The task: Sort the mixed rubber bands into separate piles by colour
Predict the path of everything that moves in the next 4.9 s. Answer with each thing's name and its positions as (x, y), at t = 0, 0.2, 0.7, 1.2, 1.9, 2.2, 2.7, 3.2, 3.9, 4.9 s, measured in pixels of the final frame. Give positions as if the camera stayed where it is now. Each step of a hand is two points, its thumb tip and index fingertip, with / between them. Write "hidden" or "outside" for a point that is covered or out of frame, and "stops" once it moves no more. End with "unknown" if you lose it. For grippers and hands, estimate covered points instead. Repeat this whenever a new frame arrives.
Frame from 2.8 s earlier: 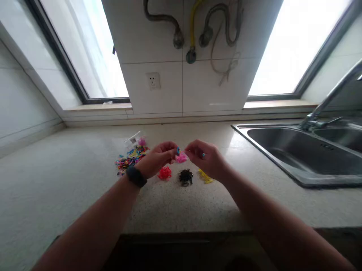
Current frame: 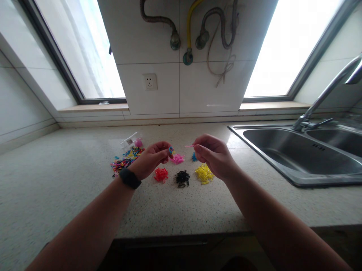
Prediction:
pink rubber band: (189, 146) (189, 148) (181, 157) hidden hidden hidden hidden hidden hidden hidden
blue rubber band: hidden hidden hidden hidden hidden hidden hidden (177, 149) (175, 150) (169, 151)
blue rubber band: (170, 150) (170, 149) (171, 150) (173, 151) (177, 149) (176, 150) (179, 147) (184, 147) (191, 143) (196, 142)
right hand: (194, 146)/(195, 148) (195, 148)/(195, 149) (184, 157)/(184, 157) (181, 157)/(181, 157) (175, 155)/(178, 152) (176, 155)/(179, 152) (179, 150)/(182, 148) (182, 148)/(184, 146) (188, 143)/(187, 142) (192, 143)/(193, 141)

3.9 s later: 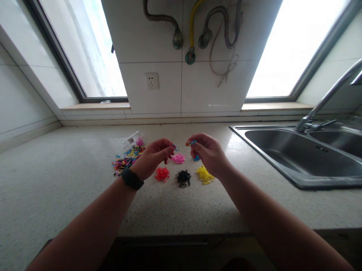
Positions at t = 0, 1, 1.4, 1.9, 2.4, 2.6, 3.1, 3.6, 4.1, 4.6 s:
blue rubber band: (176, 149) (171, 151) (174, 148) (176, 149) (195, 154) (199, 155) hidden hidden hidden hidden
blue rubber band: (193, 142) (198, 141) (198, 141) (199, 140) (210, 132) (211, 131) (211, 131) (207, 137) (202, 143) (198, 149)
yellow rubber band: (188, 144) (194, 142) (193, 142) (195, 140) (207, 133) (208, 132) (208, 132) (200, 137) hidden hidden
left hand: (174, 149)/(174, 148) (172, 149)/(172, 149) (172, 151)/(172, 151) (173, 151)/(172, 151) (195, 154)/(192, 155) (199, 154)/(197, 153) (201, 158)/(199, 157) (181, 154)/(178, 157) (175, 157)/(174, 159) (175, 158)/(174, 160)
right hand: (190, 142)/(189, 141) (195, 142)/(195, 141) (195, 143)/(195, 140) (197, 141)/(197, 139) (209, 132)/(209, 130) (210, 131)/(210, 130) (211, 131)/(211, 130) (202, 137)/(201, 136) (196, 148)/(198, 147) (194, 151)/(196, 150)

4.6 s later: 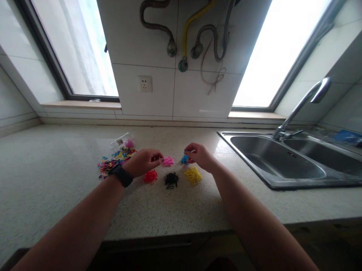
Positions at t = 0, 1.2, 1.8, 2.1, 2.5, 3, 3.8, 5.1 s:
blue rubber band: (186, 152) (186, 150) (178, 155) (177, 155) (181, 152) (180, 147) stops
yellow rubber band: hidden hidden (175, 155) (174, 155) (172, 153) stops
left hand: (164, 160)/(163, 163) (165, 161)/(163, 163) (175, 161)/(174, 160) (172, 158)/(171, 159) (170, 156)/(169, 158) stops
right hand: (183, 154)/(185, 153) (184, 150)/(186, 148) (176, 156)/(176, 153) (175, 156)/(175, 154) (178, 152)/(179, 151) (179, 152)/(181, 151) (182, 149)/(182, 150) (182, 150)/(181, 151)

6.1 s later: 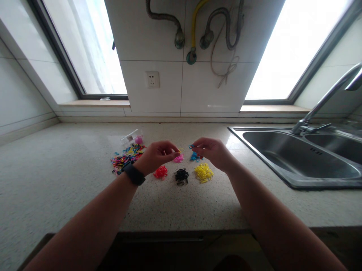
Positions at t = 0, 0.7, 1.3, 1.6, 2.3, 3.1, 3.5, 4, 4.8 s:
blue rubber band: (191, 146) (196, 146) (197, 146) (195, 143) (196, 140) stops
yellow rubber band: (180, 151) (179, 149) (178, 149) (179, 150) (205, 169) hidden hidden hidden hidden
left hand: (180, 155)/(177, 155) (179, 151)/(177, 153) (178, 151)/(177, 153) (179, 152)/(178, 154) (204, 170)/(200, 172) (171, 149)/(171, 150) (170, 149)/(171, 151) (171, 151)/(171, 151) (182, 162)/(188, 160)
right hand: (192, 150)/(191, 148) (194, 146)/(192, 146) (195, 145)/(192, 146) (195, 145)/(194, 145) (195, 142)/(195, 143) (201, 140)/(199, 141) (202, 139)/(201, 140) (201, 140)/(200, 141) (199, 140)/(198, 142)

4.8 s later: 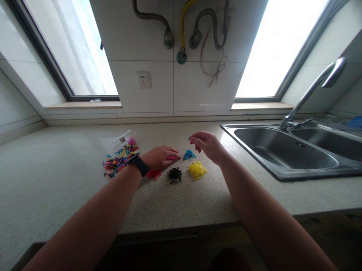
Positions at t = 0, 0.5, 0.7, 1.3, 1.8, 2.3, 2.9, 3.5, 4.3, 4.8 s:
blue rubber band: (189, 138) (189, 139) (189, 140) (190, 139) (189, 140) (190, 139) (190, 139) (192, 146) hidden hidden
left hand: (175, 161)/(182, 159) (171, 157)/(175, 157) (170, 157)/(173, 157) (163, 152)/(167, 150) (168, 158)/(171, 155) (164, 154)/(167, 153) (164, 153)/(168, 153) (160, 148)/(163, 147) (160, 148)/(163, 147) (130, 129)/(135, 128)
right hand: (190, 138)/(190, 140) (189, 141)/(188, 142) (189, 141)/(188, 142) (190, 140)/(189, 142) (189, 141)/(188, 143) (190, 140)/(190, 141) (191, 140)/(189, 142) (195, 146)/(195, 148) (193, 157)/(189, 148) (195, 145)/(193, 144)

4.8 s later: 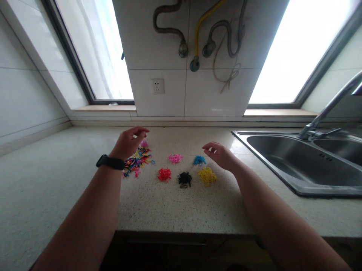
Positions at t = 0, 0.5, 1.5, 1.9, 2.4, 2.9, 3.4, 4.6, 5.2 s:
small bunch of mixed rubber bands: hidden hidden hidden (148, 156) (152, 152) (160, 147) (165, 152) (182, 151) (178, 151)
left hand: (145, 133)/(148, 132) (147, 158)/(152, 152) (148, 159)/(150, 157) (148, 158)/(148, 157) (154, 152)/(153, 151) (161, 145)/(160, 145) (167, 152)/(166, 152) (182, 151)/(180, 149) (179, 147)/(177, 147)
right hand: (205, 151)/(203, 150) (204, 152)/(203, 153) (203, 154)/(202, 155) (203, 154)/(202, 156) (203, 155)/(201, 157) (202, 156)/(200, 157) (201, 156)/(200, 158) (185, 156)/(186, 158) (190, 150)/(189, 154)

